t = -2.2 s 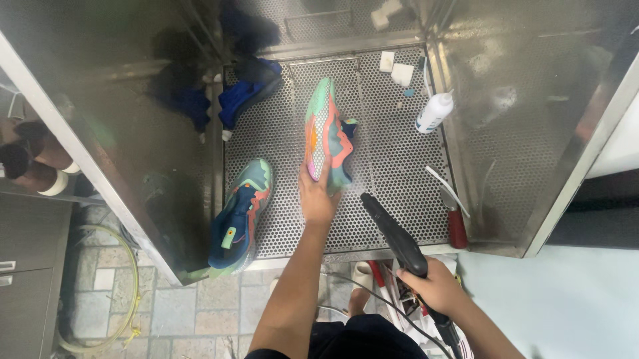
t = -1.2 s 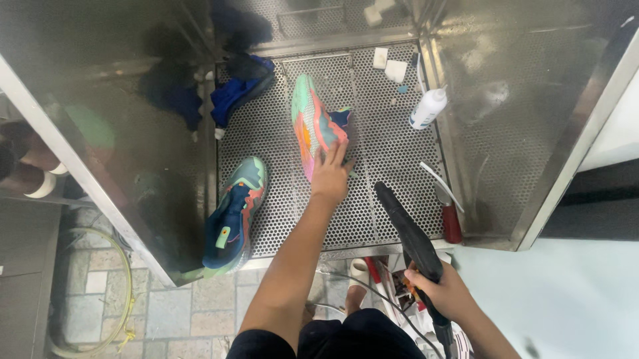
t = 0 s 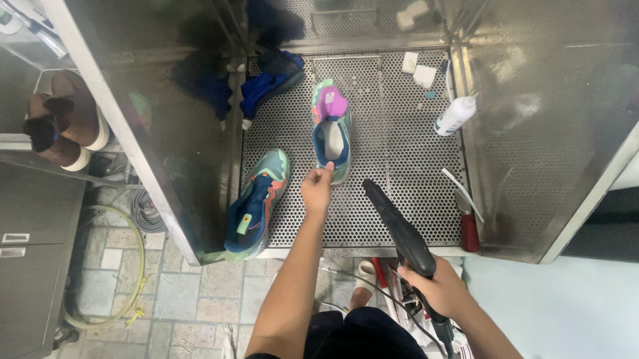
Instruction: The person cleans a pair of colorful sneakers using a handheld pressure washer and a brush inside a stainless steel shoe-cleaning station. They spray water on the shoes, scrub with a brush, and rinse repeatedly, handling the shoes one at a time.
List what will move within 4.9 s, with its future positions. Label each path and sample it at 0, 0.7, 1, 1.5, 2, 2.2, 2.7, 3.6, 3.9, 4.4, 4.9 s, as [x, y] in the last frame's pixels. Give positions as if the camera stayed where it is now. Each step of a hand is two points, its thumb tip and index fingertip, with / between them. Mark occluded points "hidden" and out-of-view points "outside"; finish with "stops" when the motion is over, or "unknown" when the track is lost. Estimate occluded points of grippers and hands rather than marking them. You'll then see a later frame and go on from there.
mint and coral sneaker with purple tongue: [330, 132] [332, 130] [334, 131] [333, 129] [330, 126] [328, 118] [331, 116] [335, 127] [331, 141] [340, 142] [340, 139]
black pressure washer gun: [407, 239] [402, 236] [402, 237] [403, 247] [410, 248] [408, 244] [407, 240] [412, 252] [400, 253] [387, 243] [393, 237]
left hand: [331, 167]/[330, 178] [335, 181]/[334, 181] [337, 181]/[336, 181] [333, 177]/[334, 174] [342, 159]/[338, 144] [350, 151]/[348, 139] [350, 147]/[349, 139] [335, 160]/[331, 149] [329, 181]/[325, 173] [336, 189]/[337, 175] [348, 185]/[341, 172]
right hand: [402, 271]/[405, 278] [395, 264]/[400, 271] [393, 265]/[399, 273] [394, 277]/[398, 282] [399, 275]/[403, 283] [399, 271]/[405, 283] [396, 268]/[402, 282] [402, 282]/[406, 288] [393, 280]/[403, 291] [382, 272]/[383, 273] [386, 266]/[390, 277]

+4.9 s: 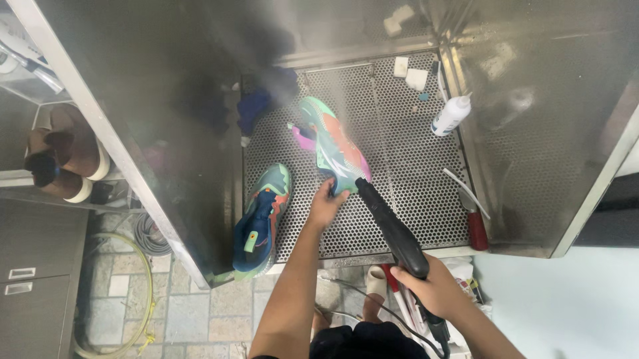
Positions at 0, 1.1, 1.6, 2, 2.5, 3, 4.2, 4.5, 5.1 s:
mint and coral sneaker with purple tongue: [334, 146] [329, 167] [339, 171] [333, 195] [326, 259] outside outside outside outside
black pressure washer gun: [400, 239] [424, 248] [433, 245] [432, 203] [417, 164] [383, 237] hidden hidden hidden
left hand: [347, 191]/[339, 178] [339, 179]/[323, 160] [349, 189]/[344, 171] [329, 209]/[323, 188] [318, 312]/[311, 297] outside outside outside outside
right hand: [394, 268]/[400, 279] [417, 274]/[423, 283] [424, 271]/[434, 284] [427, 232]/[425, 228] [429, 165]/[431, 164] [297, 344]/[281, 285] outside outside outside

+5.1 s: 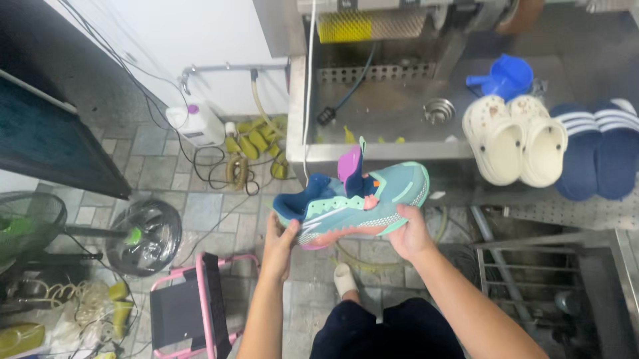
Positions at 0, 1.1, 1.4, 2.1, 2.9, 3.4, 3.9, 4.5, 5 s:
mint and coral sneaker with purple tongue: [351, 206] [243, 156] [238, 155] [298, 122] stops
left hand: [296, 212]/[275, 198] [222, 186]/[204, 191] [212, 181]/[197, 185] [275, 138]/[260, 141] stops
right hand: [399, 200]/[381, 180] outside unknown

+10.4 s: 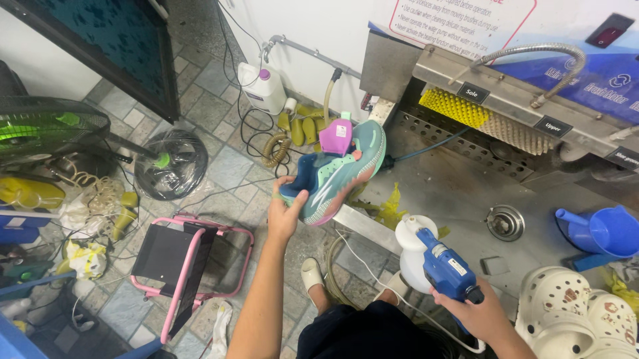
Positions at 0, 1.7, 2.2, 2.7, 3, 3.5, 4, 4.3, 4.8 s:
mint and coral sneaker with purple tongue: [335, 173] [255, 170] [311, 161] [334, 162] [338, 162] [381, 154] [476, 288] outside outside
blue electric sprayer with white tank: [439, 264] hidden outside outside outside hidden hidden hidden hidden
left hand: [304, 193]/[289, 178] [225, 200]/[239, 191] [273, 186]/[283, 182] [288, 180]/[302, 176] [291, 177]/[303, 175] [326, 152]/[330, 148] [452, 235]/[470, 217] outside outside

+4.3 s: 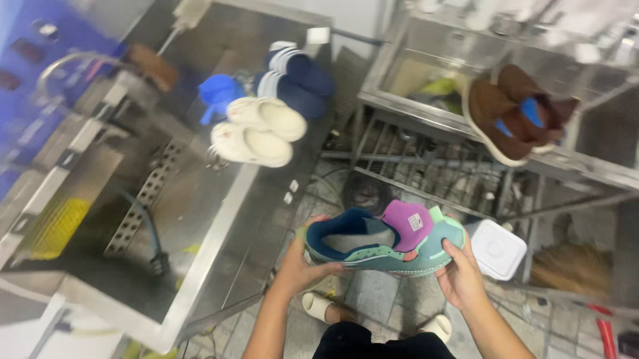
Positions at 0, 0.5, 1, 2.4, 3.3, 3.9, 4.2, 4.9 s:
mint and coral sneaker with purple tongue: [384, 242] outside outside outside outside outside outside outside
left hand: [338, 270]/[322, 221] [578, 297]/[581, 247] outside outside [635, 168]/[634, 160] [632, 168]/[632, 161] [633, 168]/[634, 159] outside/[632, 152]
right hand: [446, 242]/[445, 219] outside outside outside outside outside outside outside

